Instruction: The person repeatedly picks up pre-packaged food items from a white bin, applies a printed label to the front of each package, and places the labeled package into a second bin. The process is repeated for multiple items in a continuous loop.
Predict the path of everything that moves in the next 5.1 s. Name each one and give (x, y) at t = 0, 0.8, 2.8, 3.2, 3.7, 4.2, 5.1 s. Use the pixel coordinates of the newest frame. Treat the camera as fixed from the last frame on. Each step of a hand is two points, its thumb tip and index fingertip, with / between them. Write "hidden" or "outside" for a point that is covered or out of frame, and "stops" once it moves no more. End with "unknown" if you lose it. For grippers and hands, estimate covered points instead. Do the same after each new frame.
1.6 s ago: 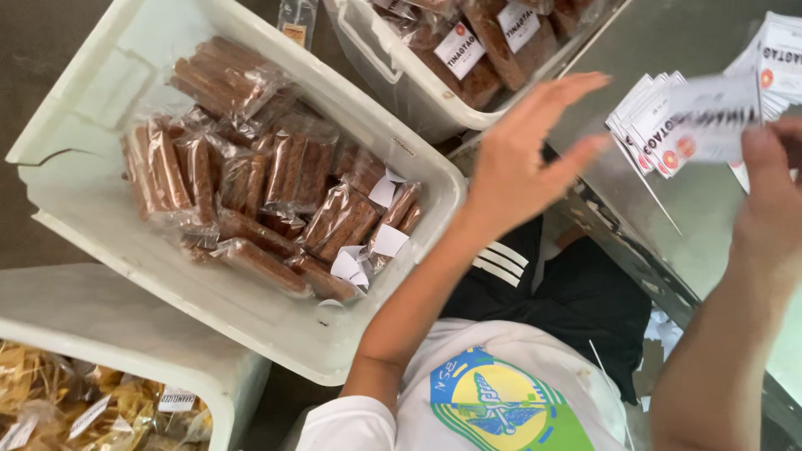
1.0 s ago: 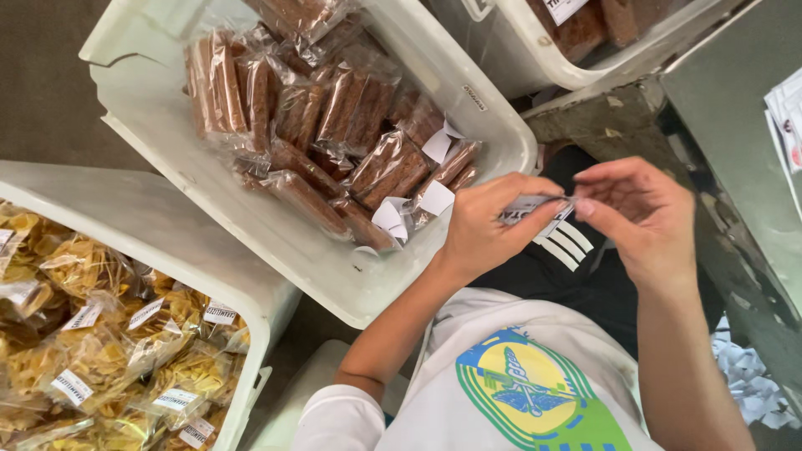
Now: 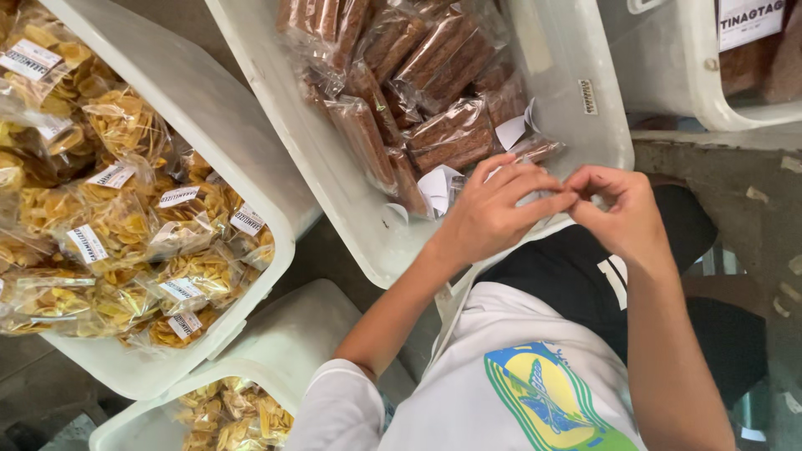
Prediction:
white Tinagtag label: (579, 204) (538, 157) outside hidden hidden hidden hidden
white Tinagtag label: hidden hidden outside (793, 316) (578, 250) (535, 199) (504, 134)
clear pack of brown sticks: (363, 142) (356, 136) outside hidden hidden hidden hidden
clear pack of brown sticks: (372, 103) (372, 103) (372, 103) (372, 103) (372, 103) (372, 103) (361, 90)
left hand: (547, 208)/(567, 199) (395, 139)/(344, 134) outside outside (608, 250)/(611, 236) (535, 215)/(550, 202) (396, 81)/(328, 92)
right hand: (569, 202)/(567, 198) (538, 183)/(544, 157) outside outside (615, 250)/(620, 238) (556, 210)/(553, 203) (505, 171)/(515, 145)

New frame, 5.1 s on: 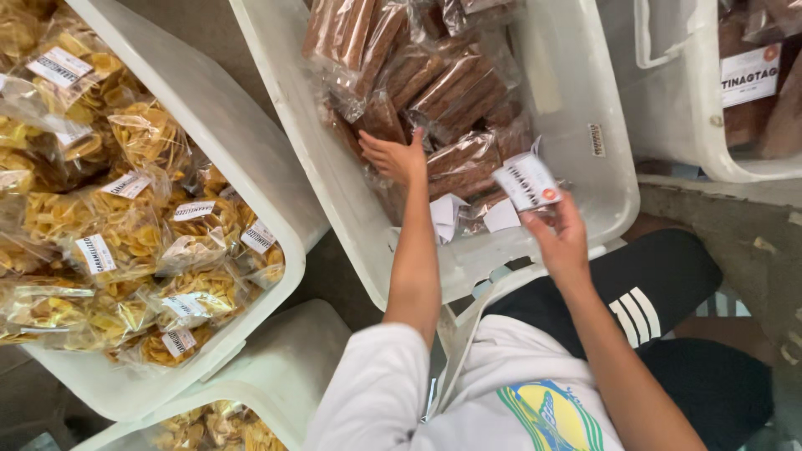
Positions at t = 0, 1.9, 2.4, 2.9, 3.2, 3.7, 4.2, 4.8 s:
white Tinagtag label: hidden outside (784, 300) (633, 253) (607, 242) (538, 257) (551, 174) (611, 188)
clear pack of brown sticks: (460, 93) (460, 93) (460, 93) (460, 93) (460, 93) (460, 93) (460, 93) (492, 88)
left hand: (418, 121)/(352, 128) outside (756, 276)/(765, 246) (631, 250)/(633, 236) (605, 240)/(605, 231) (527, 235)/(544, 228) (498, 185)/(489, 166) (502, 112)/(485, 86)
right hand: (526, 216)/(536, 193) outside (748, 272)/(762, 266) (638, 254)/(645, 242) (611, 236)/(619, 229) (542, 236)/(539, 231) (548, 210)/(557, 198) (611, 210)/(616, 210)

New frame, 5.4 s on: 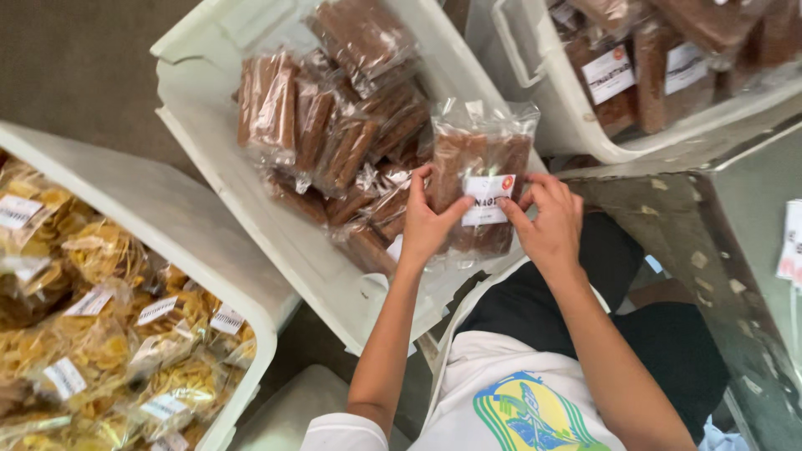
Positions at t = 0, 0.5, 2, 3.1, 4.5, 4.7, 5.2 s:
white Tinagtag label: (487, 199) outside hidden hidden hidden hidden hidden
white Tinagtag label: hidden outside (562, 268) (560, 190) (564, 186) (567, 187) (553, 192)
white Tinagtag label: hidden hidden hidden (531, 280) (531, 260) (527, 255) (519, 256)
clear pack of brown sticks: (480, 182) outside hidden hidden hidden hidden hidden
left hand: (463, 193)/(438, 163) outside (586, 270)/(588, 257) (534, 253)/(532, 205) (544, 247)/(525, 211) (547, 255)/(527, 213) (539, 255)/(515, 215)
right hand: (504, 205)/(520, 202) (753, 286)/(758, 290) (590, 268)/(591, 262) (572, 281)/(573, 274) (560, 262)/(562, 252) (559, 258)/(561, 249) (553, 258)/(550, 247)

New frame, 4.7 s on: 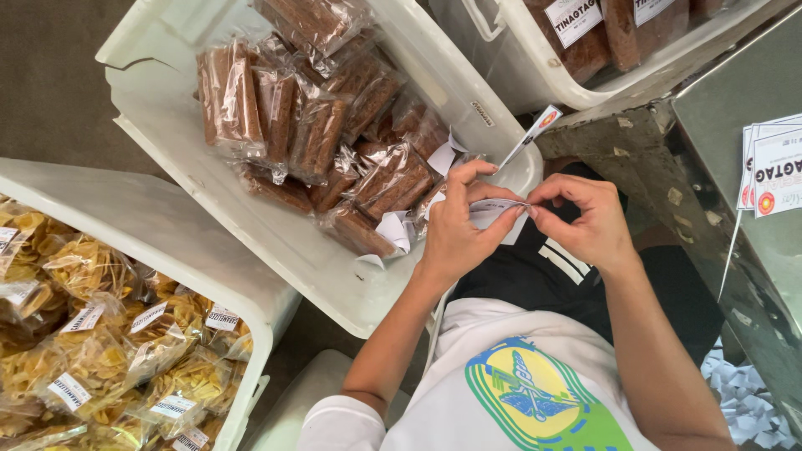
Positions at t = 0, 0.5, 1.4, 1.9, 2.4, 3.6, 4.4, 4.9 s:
white Tinagtag label: (530, 135) (518, 143) (516, 154) (540, 167) (296, 127) (366, 106) (499, 89) outside
white Tinagtag label: (499, 213) (491, 215) (489, 216) (499, 220) (388, 160) (511, 23) (571, 54) outside
clear pack of brown sticks: (231, 95) (231, 95) (231, 95) (231, 95) (231, 95) (231, 95) (221, 97) (413, 82)
left hand: (517, 210)/(489, 168) (509, 211)/(478, 172) (503, 210)/(477, 180) (494, 219)/(488, 198) (338, 168)/(294, 168) (332, 142)/(334, 135) (196, 96)/(222, 100) (405, 173)/(367, 141)
right hand: (534, 212)/(534, 203) (528, 213)/(523, 202) (516, 211)/(516, 203) (510, 211)/(507, 194) (419, 217)/(417, 189) (452, 112)/(501, 56) (491, 144)/(555, 82) (450, 75)/outside

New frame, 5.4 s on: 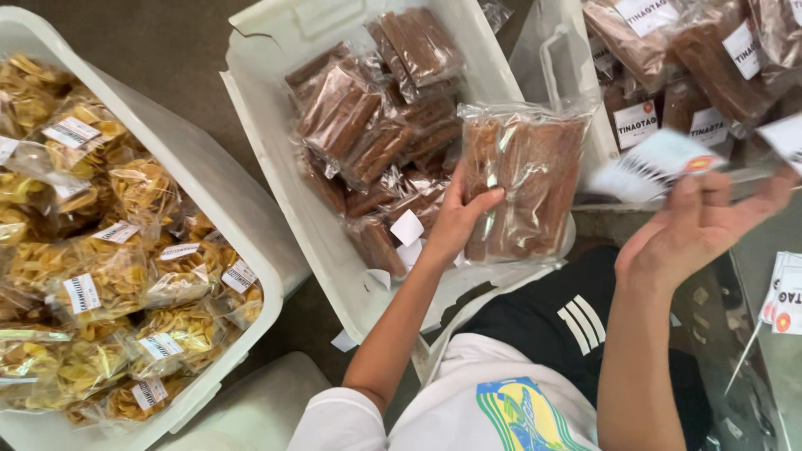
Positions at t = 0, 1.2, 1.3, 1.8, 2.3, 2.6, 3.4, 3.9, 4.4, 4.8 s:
white Tinagtag label: (652, 167) (644, 12) stops
white Tinagtag label: (786, 137) (654, 262) (626, 268) (565, 248) (523, 183) (517, 188) (763, 53) stops
white Tinagtag label: hidden hidden hidden hidden outside outside (788, 309) outside outside outside
clear pack of brown sticks: (521, 183) (635, 27) stops
clear pack of brown sticks: (419, 48) (419, 48) (419, 48) (419, 41) (498, 156) (517, 165) (765, 73) stops
left hand: (500, 193)/(485, 152) outside (479, 8)/outside (430, 47)/(402, 45) (477, 170)/(473, 156) (505, 193)/(494, 166) outside (761, 342)/(790, 291) outside outside
right hand: (648, 184)/(755, 164) (562, 285)/(584, 265) (551, 290)/(568, 269) (539, 277)/(552, 255) (552, 182)/(556, 182) (552, 186)/(557, 189) outside outside outside outside

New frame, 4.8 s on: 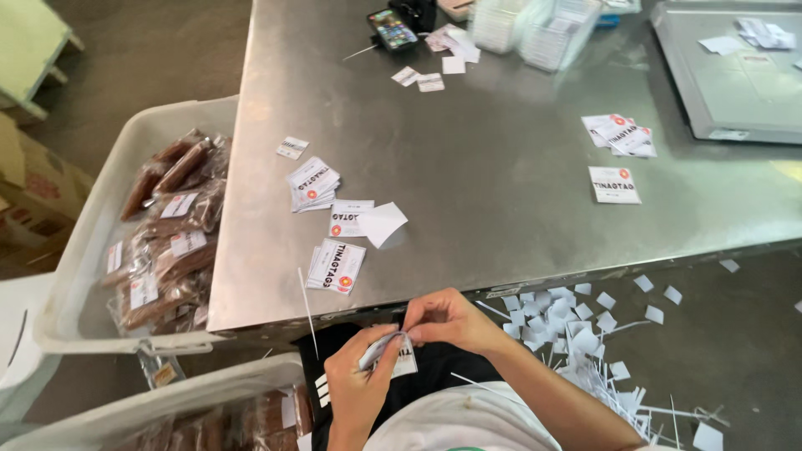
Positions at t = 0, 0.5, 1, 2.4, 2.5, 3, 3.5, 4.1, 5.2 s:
white Tinagtag label: (390, 352) (355, 371) (336, 384) (277, 389) (261, 382) (251, 393) (256, 391) (260, 402) hidden
white Tinagtag label: (338, 267) (338, 267) (338, 267) (338, 267) (338, 267) (338, 267) (338, 267) (338, 267) (319, 335)
clear pack of brown sticks: hidden hidden hidden outside outside outside (268, 378) (270, 384) hidden
left hand: (397, 340)/(391, 328) (366, 353)/(359, 344) (340, 396)/(336, 391) outside outside outside (226, 424)/(216, 410) (241, 421)/(205, 420) (280, 335)/(273, 325)
right hand: (411, 336)/(408, 334) (374, 354)/(377, 345) (422, 371)/(420, 369) (310, 401)/(287, 380) (308, 414)/(277, 389) (290, 417)/(259, 393) (257, 373)/(258, 372) (265, 384)/(276, 370) (305, 317)/(304, 310)

